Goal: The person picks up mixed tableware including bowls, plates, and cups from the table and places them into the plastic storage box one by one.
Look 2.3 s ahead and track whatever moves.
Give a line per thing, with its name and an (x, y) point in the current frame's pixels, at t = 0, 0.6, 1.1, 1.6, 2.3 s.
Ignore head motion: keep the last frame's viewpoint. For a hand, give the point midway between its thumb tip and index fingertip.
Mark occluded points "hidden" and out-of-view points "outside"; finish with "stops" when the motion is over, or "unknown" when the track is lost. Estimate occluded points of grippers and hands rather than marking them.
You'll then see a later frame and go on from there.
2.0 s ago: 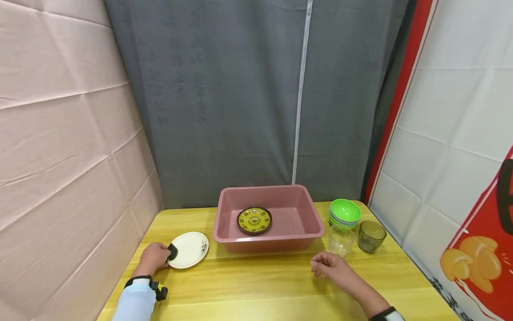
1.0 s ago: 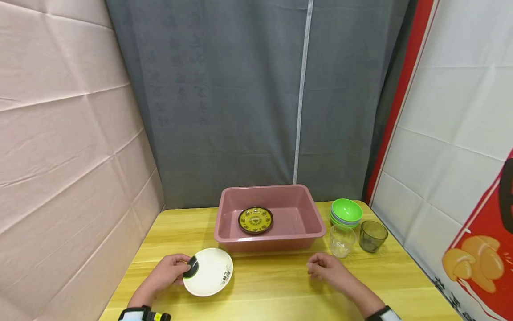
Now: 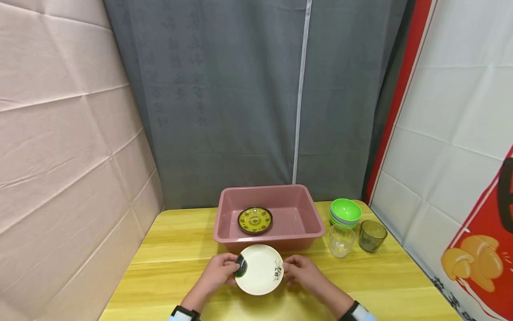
white plate with dark patch: (259, 269) (266, 271) (275, 272) (281, 258) (276, 215)
left hand: (239, 267) (246, 267) (226, 266) (201, 254) (199, 245)
right hand: (283, 269) (285, 268) (293, 268) (299, 251) (294, 215)

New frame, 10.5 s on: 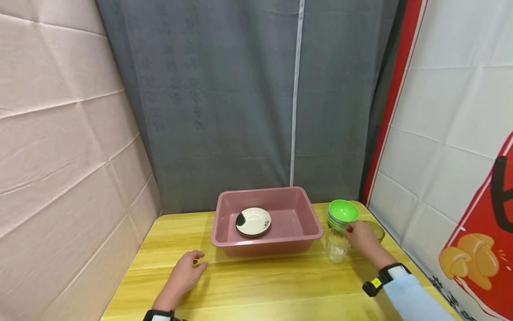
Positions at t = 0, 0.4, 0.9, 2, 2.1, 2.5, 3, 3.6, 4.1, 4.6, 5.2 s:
clear glass cup: (337, 246) (340, 249) (326, 256) (282, 264) (279, 264) (274, 264) (272, 264) (269, 265) (268, 258) (269, 233) hidden
left hand: (204, 261) (203, 260) (213, 260) (261, 257) (263, 256) (264, 257) (260, 257) (257, 257) (259, 246) (261, 220) unknown
right hand: (346, 235) (349, 239) (333, 244) (287, 253) (285, 253) (281, 254) (278, 256) (280, 253) (300, 269) (304, 276) unknown

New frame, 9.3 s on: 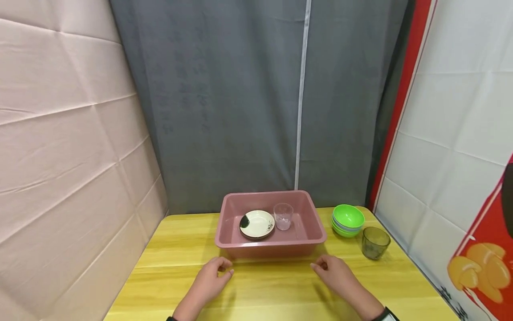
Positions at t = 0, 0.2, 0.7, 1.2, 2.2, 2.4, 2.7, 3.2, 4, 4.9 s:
olive tinted glass cup: (375, 243) (375, 243) (375, 243) (375, 243) (371, 244) (369, 247) (362, 251) (341, 261) (304, 279) (275, 286)
left hand: (232, 271) (232, 272) (232, 273) (231, 275) (231, 276) (231, 277) (232, 277) (234, 278) (249, 278) (267, 274)
right hand: (315, 269) (321, 263) (374, 230) (387, 233) (387, 239) (384, 240) (374, 244) (352, 252) (311, 268) (283, 274)

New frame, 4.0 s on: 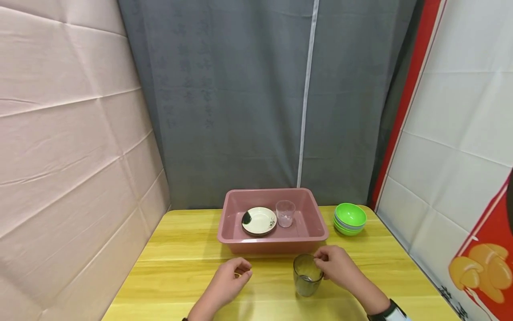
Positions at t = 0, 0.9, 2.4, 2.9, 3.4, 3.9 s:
olive tinted glass cup: (308, 276) (279, 282) (272, 265) (276, 234) (278, 204) hidden
left hand: (252, 274) (270, 271) (263, 250) (265, 221) (268, 195) unknown
right hand: (314, 265) (287, 270) (297, 271) (303, 278) (307, 279) unknown

